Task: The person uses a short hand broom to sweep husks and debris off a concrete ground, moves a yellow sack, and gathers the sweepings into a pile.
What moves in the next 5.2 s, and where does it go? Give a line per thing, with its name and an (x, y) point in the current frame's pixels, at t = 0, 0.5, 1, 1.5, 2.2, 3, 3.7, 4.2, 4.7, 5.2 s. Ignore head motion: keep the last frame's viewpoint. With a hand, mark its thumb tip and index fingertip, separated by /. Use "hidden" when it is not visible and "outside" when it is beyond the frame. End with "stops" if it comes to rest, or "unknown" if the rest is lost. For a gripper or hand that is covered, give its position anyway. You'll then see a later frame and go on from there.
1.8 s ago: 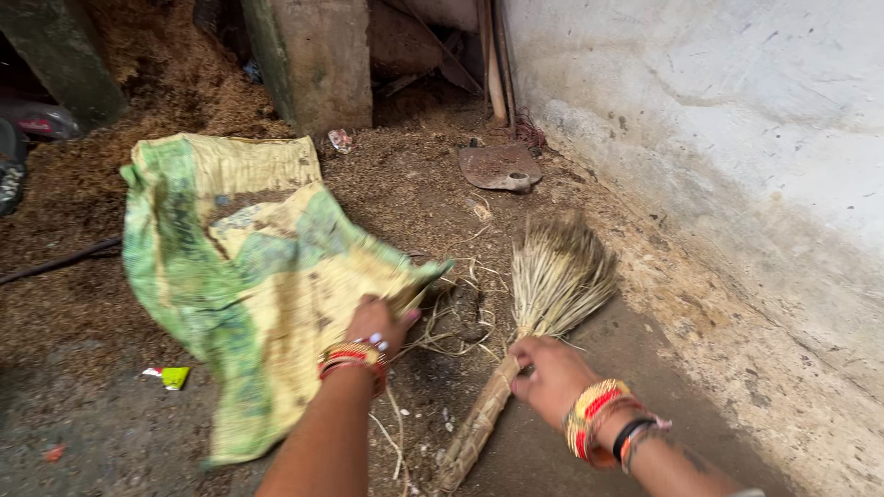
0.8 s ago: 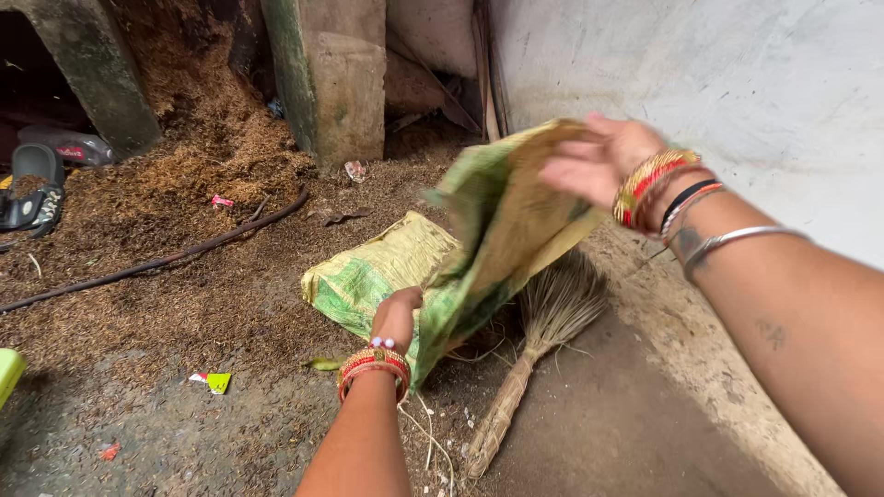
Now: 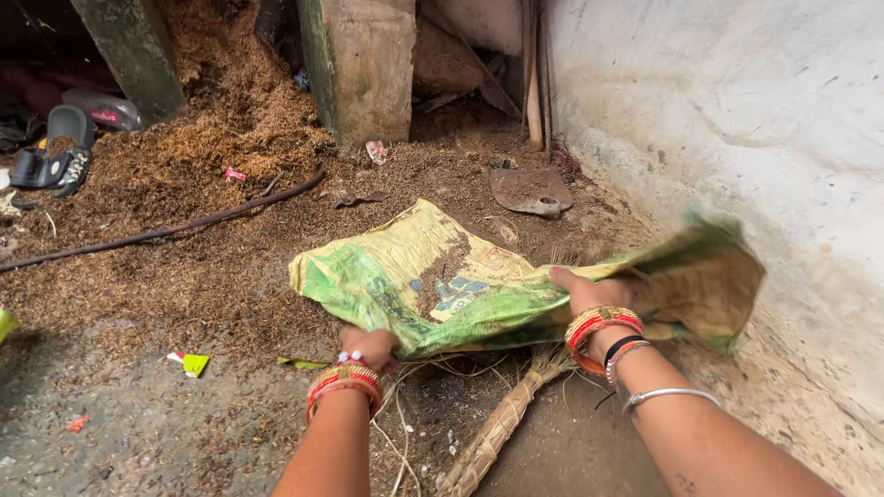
yellow and green woven sack: (483, 290) (464, 223) (388, 226) (242, 142) (231, 185) (228, 202) stops
short straw hand broom: (532, 380) (532, 380) (532, 380) (532, 380) (532, 380) (551, 393) (667, 372) (508, 370) (576, 382) (485, 359)
tangle of pale straw strings: (414, 400) (414, 400) (414, 400) (414, 400) (414, 400) (414, 400) (414, 400) (486, 421) outside outside
left hand: (395, 330)/(364, 335) (468, 256)/(458, 273) (361, 225)/(364, 242) (136, 112)/(123, 120) (261, 232)/(265, 267) (478, 333)/(455, 342) (480, 355)/(457, 350) (460, 341)/(440, 337) (425, 338)/(408, 339) (376, 323)/(361, 322)
right hand: (552, 269)/(571, 282) (488, 271)/(477, 285) (477, 259)/(474, 267) (325, 137)/(346, 86) (427, 279)/(444, 263) (510, 425)/(537, 436) (624, 372)/(629, 385) (539, 440)/(534, 392) (565, 437)/(576, 412) (534, 448)/(526, 392)

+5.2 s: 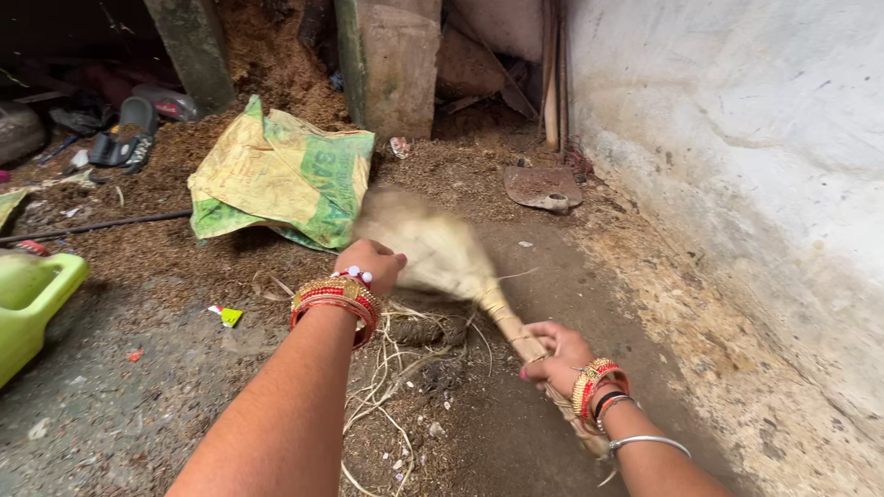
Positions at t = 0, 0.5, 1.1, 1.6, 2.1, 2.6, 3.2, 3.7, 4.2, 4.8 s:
short straw hand broom: (490, 297) (446, 315) (364, 292) (476, 287) (448, 385) (479, 345) (350, 350) (347, 296) (388, 246) (474, 284)
tangle of pale straw strings: (407, 359) (407, 359) (407, 359) (407, 359) (339, 483) (357, 418) (320, 429) (334, 388) (334, 388) (374, 347)
left hand: (404, 259)/(391, 261) (387, 268)/(367, 275) (364, 305)/(350, 314) (442, 310)/(441, 305) (337, 297)/(335, 294) (305, 277)/(308, 270) (259, 263)/(259, 260) (250, 281)/(251, 276) (322, 323)/(324, 283) (369, 346)/(367, 299)
right hand: (525, 375)/(524, 334) (443, 347)/(451, 347) (401, 319)/(403, 321) (470, 285)/(480, 294) (496, 391)/(502, 373) (505, 366)/(511, 359) (401, 379)/(397, 355) (396, 320)/(398, 306) (423, 284)/(435, 263) (492, 321)/(499, 318)

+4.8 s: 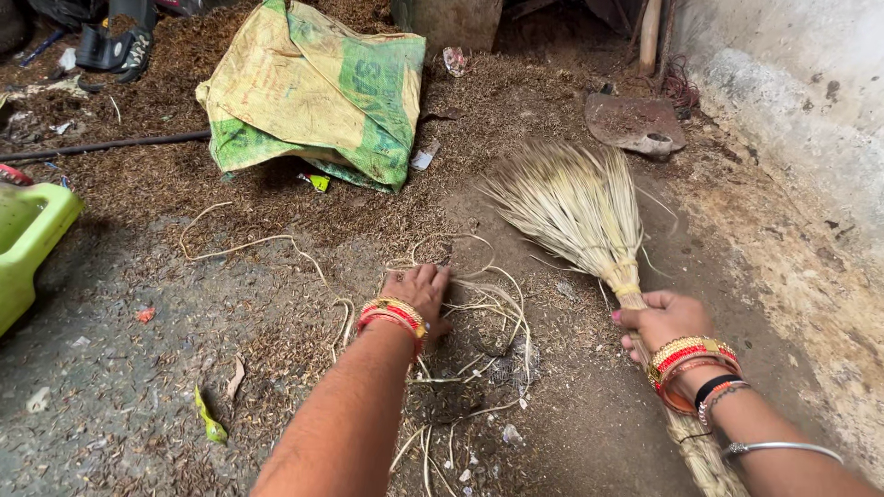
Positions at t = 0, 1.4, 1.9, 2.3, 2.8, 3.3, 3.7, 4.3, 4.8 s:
short straw hand broom: (622, 276) (545, 217) (560, 164) (501, 218) (614, 207) (525, 221) (624, 178) (660, 196) (594, 197)
tangle of pale straw strings: (456, 331) (429, 377) stops
left hand: (449, 329)/(446, 270) (281, 292)/(280, 278) (354, 248)/(339, 226) (346, 239)/(318, 164) (420, 228)/(402, 142) (530, 171)/(529, 95) (526, 174)/(520, 108) (518, 142)/(508, 90) (492, 134)/(493, 86)
right hand: (613, 315)/(620, 310) (571, 255)/(584, 244) (560, 194)/(620, 161) (516, 237)/(551, 226) (625, 239)/(646, 232) (554, 257)/(566, 246) (639, 215)/(648, 218) (678, 232)/(691, 222) (628, 220)/(627, 212)

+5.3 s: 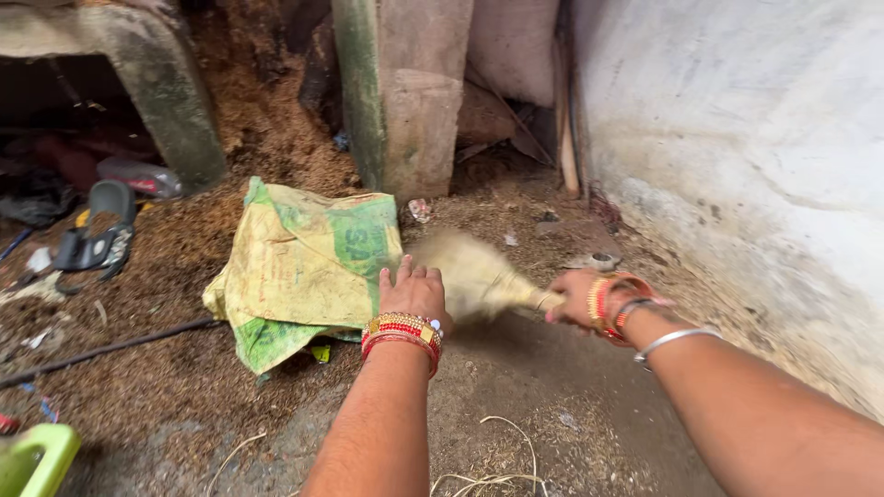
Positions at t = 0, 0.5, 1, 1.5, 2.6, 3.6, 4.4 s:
short straw hand broom: (525, 293) (535, 262) (486, 254) (522, 259) (516, 253) (609, 260) (644, 266)
rusty metal hoe blade: (586, 248) (586, 248) (586, 248) (587, 245) (597, 236) (755, 344) (850, 380)
left hand: (439, 316)/(431, 268) (494, 276)/(464, 268) (511, 269)/(501, 273) (533, 288)/(518, 292) (530, 273)/(516, 281) (621, 286)/(604, 289) (661, 285)/(636, 285)
right hand: (548, 319)/(554, 305) (544, 274)/(540, 289) (565, 271)/(556, 279) (600, 280)/(602, 260) (609, 221)/(620, 227) (836, 286)/(818, 279) (699, 261)/(675, 284)

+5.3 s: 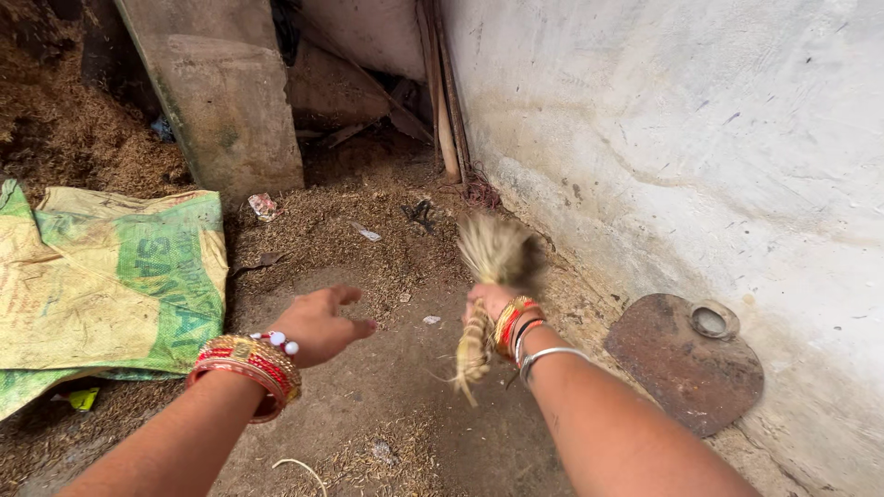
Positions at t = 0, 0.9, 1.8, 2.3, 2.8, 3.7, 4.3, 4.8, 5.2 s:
short straw hand broom: (486, 290) (484, 238) (509, 243) (433, 223) (453, 227) (363, 240) (375, 289) (463, 291) (345, 239)
left hand: (375, 328)/(357, 295) (330, 329)/(310, 292) (310, 321)/(292, 293) (283, 318)/(265, 292) (283, 320)/(269, 300) (264, 318)/(251, 297) (226, 326)/(217, 305) (204, 324)/(200, 303) (220, 322)/(212, 301)
right hand: (471, 297)/(471, 306) (469, 280)/(467, 287) (483, 302)/(501, 282) (462, 295)/(474, 254) (454, 286)/(473, 267) (372, 311)/(383, 286) (318, 348)/(338, 337) (386, 330)/(409, 326) (355, 309)/(366, 298)

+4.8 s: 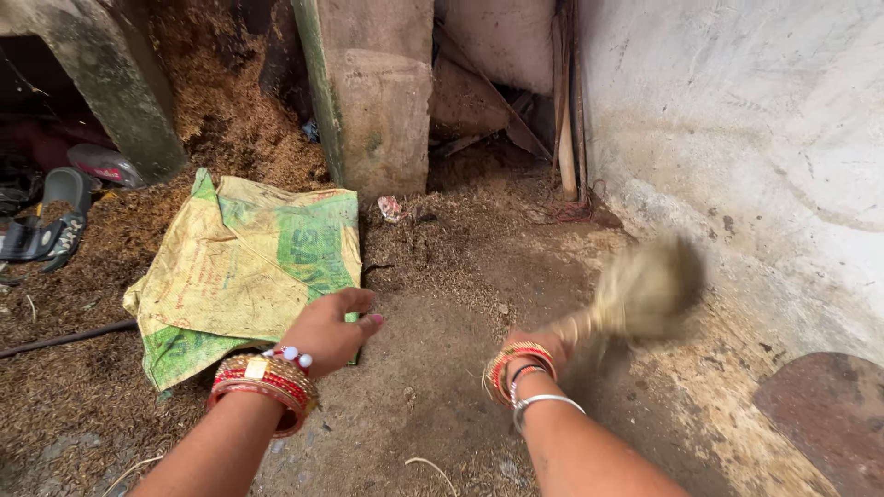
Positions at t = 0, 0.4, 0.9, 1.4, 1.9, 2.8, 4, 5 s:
short straw hand broom: (601, 318) (484, 249) (602, 299) (558, 241) (552, 259) (532, 255) (528, 339) (529, 260)
left hand: (379, 318)/(368, 297) (389, 318)/(375, 296) (400, 310)/(389, 291) (404, 312)/(391, 293) (398, 317)/(386, 298) (382, 314)/(373, 295) (419, 316)/(406, 295) (434, 329)/(421, 310)
right hand: (514, 344)/(535, 344) (489, 320)/(496, 310) (542, 333)/(554, 328) (541, 324)/(562, 301) (548, 315)/(556, 313) (541, 347)/(562, 329) (616, 388)/(621, 365) (564, 314)/(581, 309)

